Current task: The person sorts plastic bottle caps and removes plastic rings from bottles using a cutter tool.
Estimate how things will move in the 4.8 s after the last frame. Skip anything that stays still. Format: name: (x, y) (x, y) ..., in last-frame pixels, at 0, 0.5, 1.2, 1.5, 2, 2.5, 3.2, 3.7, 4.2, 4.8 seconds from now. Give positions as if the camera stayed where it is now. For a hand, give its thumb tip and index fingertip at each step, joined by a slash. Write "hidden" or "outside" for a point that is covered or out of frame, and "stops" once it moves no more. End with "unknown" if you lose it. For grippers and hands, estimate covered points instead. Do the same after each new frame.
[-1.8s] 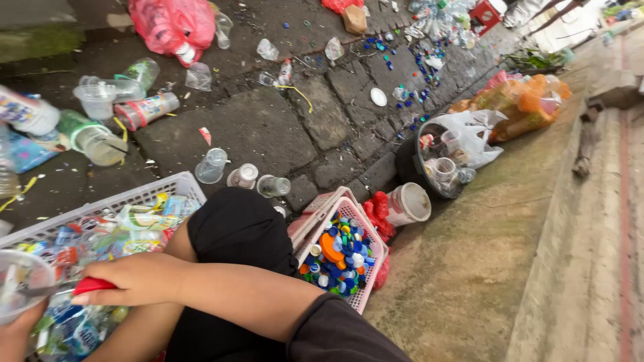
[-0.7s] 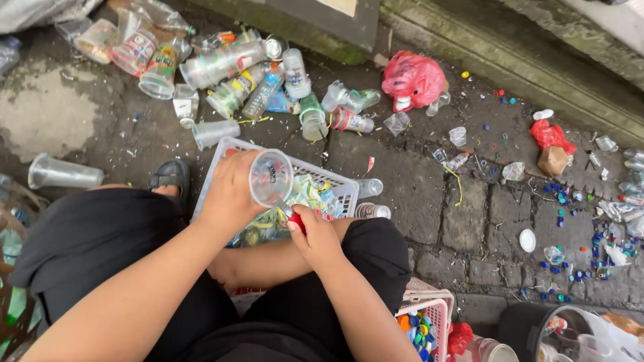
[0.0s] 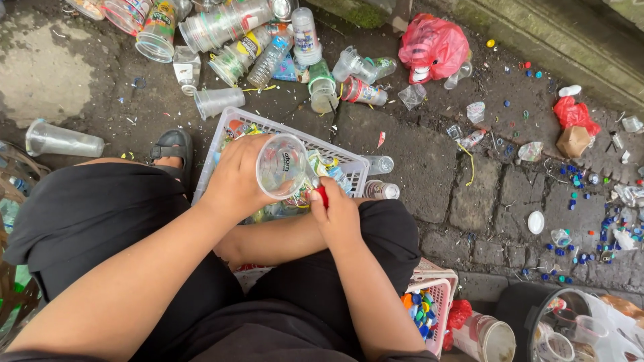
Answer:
clear plastic cup with black logo: (281, 168) (280, 166) (284, 184) (282, 183) (279, 184) (284, 188) (282, 209) (287, 184) (292, 196) (294, 192)
red-handled cutter knife: (320, 191) (316, 202) (330, 204) (321, 214) (333, 205) (333, 211) (340, 198) (339, 193) (334, 193) (334, 195)
left hand: (298, 179)/(272, 137) (290, 189)/(275, 138) (295, 217)/(286, 160) (297, 216)/(284, 159) (294, 215)/(282, 160) (294, 221)/(289, 163) (294, 199)/(291, 178) (300, 215)/(289, 157) (300, 230)/(297, 170) (305, 230)/(295, 167)
right hand: (316, 197)/(318, 182) (309, 207)/(312, 189) (324, 207)/(327, 188) (314, 221)/(317, 199) (331, 215)/(326, 196) (333, 218)/(324, 203) (325, 181)/(324, 182) (340, 179)/(326, 182) (340, 200)/(320, 196) (351, 176)/(322, 184)

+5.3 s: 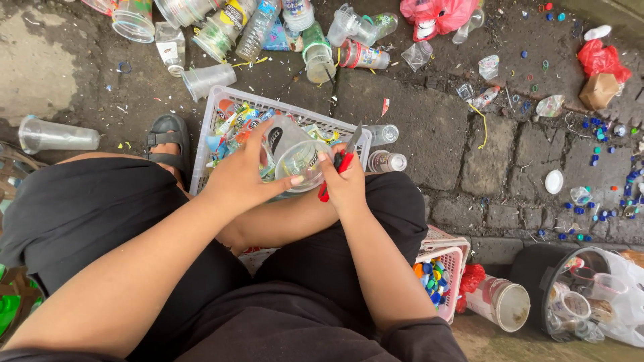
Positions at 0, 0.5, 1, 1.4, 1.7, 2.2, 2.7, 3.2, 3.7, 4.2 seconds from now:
clear plastic cup with black logo: (294, 156) (270, 131) (267, 128) (259, 128) (256, 123) (262, 126) (286, 172) (285, 157) (278, 155) (274, 147)
red-handled cutter knife: (342, 164) (302, 171) (315, 156) (302, 162) (295, 164) (313, 159) (316, 157) (316, 160) (299, 163) (307, 179)
left hand: (296, 177)/(266, 124) (259, 158)/(257, 112) (259, 156)/(253, 111) (257, 155)/(256, 114) (256, 152)/(258, 111) (253, 150)/(256, 112) (273, 169)/(278, 148) (297, 187)/(290, 163) (293, 167)/(274, 170) (283, 161)/(279, 164)
right hand: (323, 155)/(331, 157) (297, 173)/(306, 150) (309, 157)/(316, 155) (302, 164)/(304, 165) (292, 170)/(297, 163) (307, 157)/(308, 165) (293, 163)/(304, 159) (299, 159)/(308, 159) (303, 166)/(295, 167) (296, 181)/(302, 167)

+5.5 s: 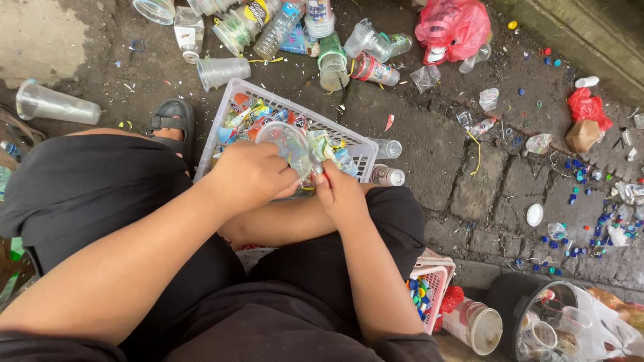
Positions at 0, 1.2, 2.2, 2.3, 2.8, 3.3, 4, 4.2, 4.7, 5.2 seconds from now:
clear plastic cup with black logo: (285, 153) (284, 163) (304, 170) (301, 159) (299, 156) (304, 161) (317, 166) (313, 175) (267, 168) (268, 191)
red-handled cutter knife: (318, 169) (334, 161) (342, 172) (344, 178) (330, 185) (344, 159) (347, 177) (344, 179) (327, 187) (325, 190)
left hand: (301, 174)/(277, 179) (302, 182)/(274, 182) (309, 187)/(289, 189) (310, 185)/(291, 186) (308, 179)/(291, 181) (312, 189)/(298, 187) (312, 186)/(322, 152) (313, 203)/(304, 118) (284, 200)/(297, 144) (276, 226)/(284, 172)
right hand: (321, 180)/(317, 175) (331, 165)/(325, 171) (324, 185)/(325, 172) (323, 187)/(324, 172) (324, 197)/(325, 175) (344, 167)/(337, 171) (341, 168)/(335, 172) (335, 173)/(331, 176) (316, 191)/(326, 182) (311, 195)/(325, 183)

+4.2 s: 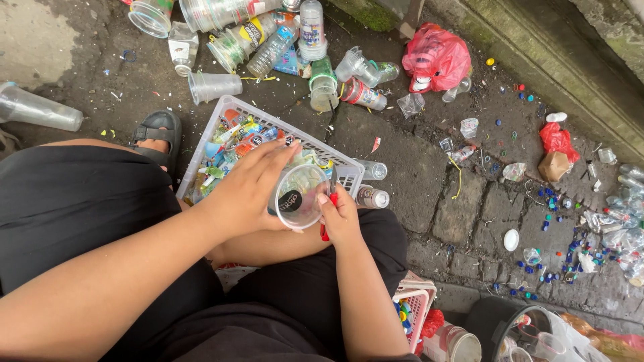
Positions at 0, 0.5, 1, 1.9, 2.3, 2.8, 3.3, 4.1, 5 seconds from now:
clear plastic cup with black logo: (300, 196) (255, 188) (255, 210) (256, 208) (257, 224) (256, 216) (255, 213) (255, 178) (264, 154)
red-handled cutter knife: (330, 201) (313, 209) (311, 211) (305, 221) (311, 214) (318, 206) (305, 207) (327, 185) (311, 195)
left hand: (298, 225)/(296, 142) (270, 220)/(288, 166) (260, 246)/(271, 192) (256, 242)/(268, 190) (258, 261)/(268, 208) (260, 256)/(262, 202) (263, 251)/(265, 196) (270, 205)/(262, 148) (275, 142)/(249, 119)
right hand: (322, 195)/(317, 197) (302, 213)/(312, 204) (297, 215)/(311, 204) (292, 229)/(303, 220) (299, 221)/(308, 209) (299, 221)/(306, 201) (290, 213)/(293, 200) (313, 184)/(312, 180) (300, 197)/(309, 186)

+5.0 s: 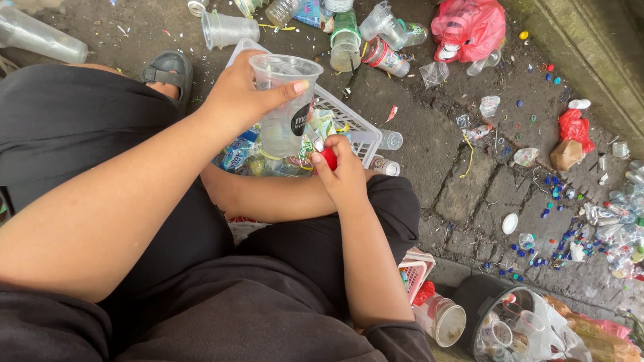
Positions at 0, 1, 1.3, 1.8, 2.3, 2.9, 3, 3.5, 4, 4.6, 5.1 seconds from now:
clear plastic cup with black logo: (284, 104) (289, 114) (289, 113) (288, 109) (280, 93) (298, 107) (304, 97) (311, 103) (299, 92) (302, 102) (302, 101)
red-handled cutter knife: (327, 156) (306, 157) (307, 156) (304, 156) (301, 157) (319, 180) (326, 174) (337, 168) (319, 159) (315, 151) (315, 149)
left hand: (298, 91)/(271, 62) (308, 123)/(292, 86) (308, 121)/(292, 86) (307, 117)/(288, 83) (299, 93)/(281, 65) (292, 79)/(279, 54) (293, 81)/(282, 49) (297, 89)/(293, 76) (298, 107)/(289, 108) (300, 124)/(301, 117) (300, 122)/(299, 117)
right hand: (316, 157)/(326, 146) (308, 165)/(309, 155) (308, 165)/(309, 156) (307, 166)/(308, 158) (305, 167)/(307, 158) (315, 164)/(319, 158) (304, 168)/(328, 153) (317, 158)/(338, 152) (317, 156)/(312, 156) (310, 158)/(314, 153) (310, 157)/(314, 151)

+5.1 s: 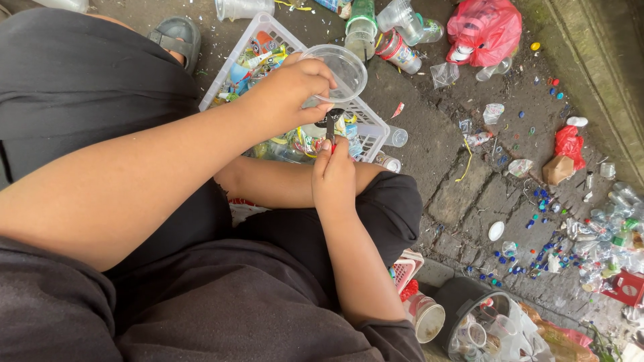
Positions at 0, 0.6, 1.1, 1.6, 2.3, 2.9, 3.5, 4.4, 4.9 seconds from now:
clear plastic cup with black logo: (329, 88) (328, 90) (326, 86) (325, 71) (322, 91) (316, 99) (314, 103) (310, 107) (309, 109)
left hand: (323, 110)/(323, 104) (323, 108)/(324, 104) (323, 104)/(323, 100) (323, 87)/(313, 87) (318, 99)/(314, 93) (314, 107)/(313, 103) (312, 110)/(311, 105) stops

